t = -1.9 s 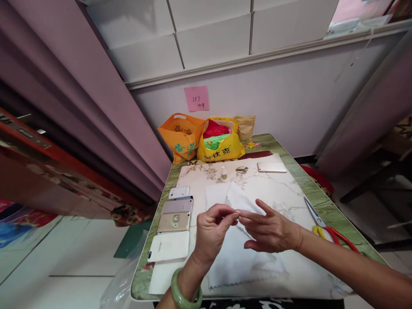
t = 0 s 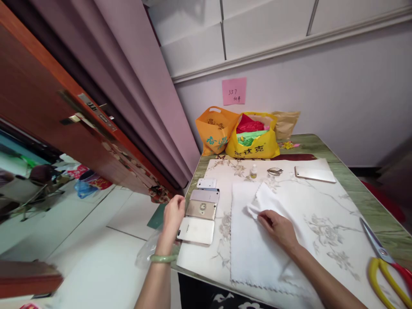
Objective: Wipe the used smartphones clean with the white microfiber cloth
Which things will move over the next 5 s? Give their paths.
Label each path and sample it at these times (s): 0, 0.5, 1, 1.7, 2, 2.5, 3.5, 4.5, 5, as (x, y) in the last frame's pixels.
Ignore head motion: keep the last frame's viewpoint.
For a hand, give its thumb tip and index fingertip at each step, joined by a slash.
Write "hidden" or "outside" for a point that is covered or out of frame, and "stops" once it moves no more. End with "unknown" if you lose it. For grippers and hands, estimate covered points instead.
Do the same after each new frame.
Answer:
white smartphone with black screen: (196, 230) (198, 229) (198, 230) (203, 229) (211, 221) (210, 223) (250, 219) (248, 208) (247, 209)
white microfiber cloth: (278, 225) (279, 224) (279, 224) (280, 224) (279, 225) (279, 224) (295, 229) stops
left hand: (185, 202)/(186, 203) (194, 226)/(192, 215) (191, 244)/(195, 219) (200, 241)/(201, 222) (209, 235)/(212, 213) (210, 238)/(211, 213) (243, 230)/(243, 209) (234, 195)/(249, 190) (235, 195)/(252, 193)
right hand: (261, 218)/(261, 219) (261, 217)/(261, 219) (261, 218)/(260, 219) (262, 217)/(261, 219) (262, 218)/(260, 219) (261, 218)/(260, 219) (283, 207)/(279, 200) (256, 212)/(256, 206) (248, 170)/(251, 170)

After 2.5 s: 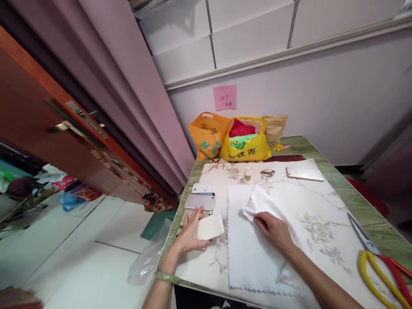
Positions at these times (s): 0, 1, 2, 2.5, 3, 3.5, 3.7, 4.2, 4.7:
white smartphone with black screen: (206, 228) (245, 221) (243, 211) (243, 212) (246, 206) (247, 210) (246, 210) (246, 210) (242, 209)
white microfiber cloth: (275, 225) (291, 230) (289, 227) stops
small clear spray bottle: (247, 175) (247, 175) (247, 175) (246, 173) (255, 185) (267, 202) (259, 208) stops
left hand: (207, 245)/(207, 218) (240, 234)/(239, 212) (230, 198)/(245, 193) (231, 198)/(247, 196) (237, 196)/(253, 194) (235, 197)/(251, 195) (236, 198)/(250, 196) (237, 198)/(250, 196) (232, 198)/(248, 195)
right hand: (257, 220)/(256, 222) (277, 208)/(274, 202) (252, 215)/(252, 209) (243, 173)/(246, 173) unknown

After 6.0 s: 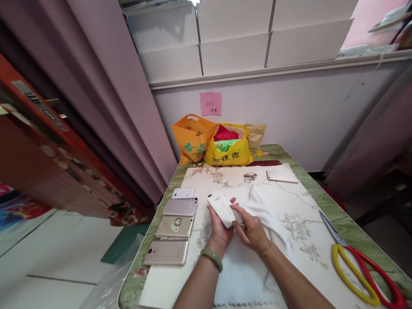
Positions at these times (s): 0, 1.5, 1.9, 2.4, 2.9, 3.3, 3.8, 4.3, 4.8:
white smartphone with black screen: (222, 209) (226, 209) (225, 210) (229, 210) (236, 217) (237, 218) (226, 212) stops
small clear spray bottle: (239, 219) (242, 214) (241, 216) (245, 213) (251, 210) (253, 209) (248, 210) (243, 217) (245, 215)
left hand: (211, 204)/(229, 199) (214, 202)/(230, 200) (215, 202)/(235, 202) (218, 202)/(232, 200) (228, 203)/(242, 204) (229, 203)/(245, 205) (216, 203)/(233, 201) (217, 203)/(229, 199) (216, 202)/(228, 199)
right hand: (237, 222)/(233, 207) (240, 218)/(237, 203) (239, 222)/(236, 206) (242, 218)/(241, 201) (247, 214)/(247, 199) (249, 211)/(251, 197) (245, 216)/(246, 199) (241, 223)/(237, 206) (243, 219)/(241, 204)

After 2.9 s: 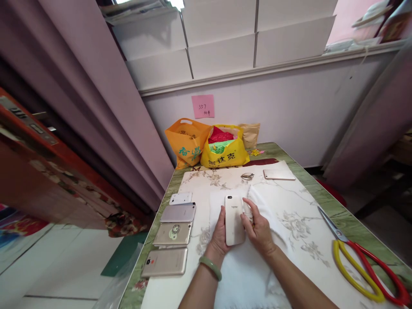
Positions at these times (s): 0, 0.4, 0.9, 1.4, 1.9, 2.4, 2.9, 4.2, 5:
white smartphone with black screen: (234, 220) (235, 221) (225, 216) (221, 214) (222, 214) (228, 215) (229, 215) (222, 212) (222, 212)
small clear spray bottle: (248, 212) (250, 211) (245, 213) (240, 221) (242, 218) (253, 208) (249, 210) (244, 218) (242, 217)
left hand: (225, 207)/(240, 206) (226, 207)/(243, 207) (213, 207)/(231, 204) (215, 207)/(226, 202) (213, 206)/(226, 202) (224, 209)/(229, 205) (221, 210)/(229, 201) (213, 207)/(224, 201) (213, 207)/(223, 200)
right hand: (245, 216)/(245, 201) (247, 214)/(248, 198) (243, 218)/(243, 201) (239, 226)/(234, 209) (241, 222)/(238, 207) (249, 212)/(252, 196) (245, 215)/(246, 201) (240, 222)/(237, 208) (239, 220)/(237, 206)

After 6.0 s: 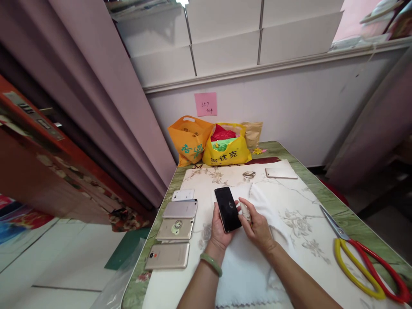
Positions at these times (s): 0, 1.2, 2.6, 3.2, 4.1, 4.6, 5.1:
white smartphone with black screen: (227, 209) (231, 212) (228, 209) (227, 208) (235, 212) (232, 211) (240, 221)
white microfiber cloth: (274, 225) (274, 225) (274, 233) (251, 210) (261, 215) (253, 213) (269, 225)
small clear spray bottle: (245, 211) (243, 174) (234, 172) stops
left hand: (218, 203)/(233, 202) (220, 203)/(235, 203) (217, 203)/(229, 200) (220, 203)/(232, 206) (226, 203)/(239, 204) (225, 203)/(241, 206) (235, 207)/(247, 210)
right hand: (242, 216)/(240, 201) (239, 178)/(242, 174) (256, 198)/(256, 200) (231, 222)/(228, 221) (238, 210)/(237, 213) (230, 227)/(229, 225) (249, 199)/(247, 196)

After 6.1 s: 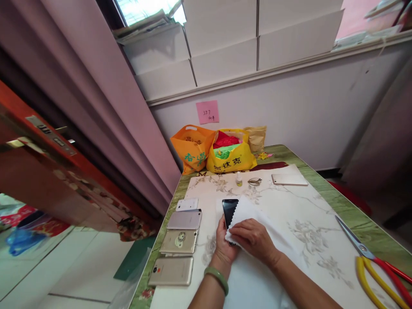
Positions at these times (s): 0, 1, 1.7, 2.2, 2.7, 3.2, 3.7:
white microfiber cloth: (257, 225) (260, 238) (255, 236) (257, 236) (250, 226) (254, 229) (243, 224)
left hand: (227, 215)/(233, 212) (229, 215)/(238, 212) (226, 216)/(235, 213) (226, 216)/(233, 213) (225, 218)/(231, 211) (225, 218)/(237, 213) (225, 226)/(229, 216)
right hand: (234, 236)/(230, 234) (233, 204)/(234, 189) (235, 241)/(228, 240) (236, 236)/(230, 219) (227, 235)/(222, 215) (238, 231)/(233, 214) (223, 244)/(217, 221)

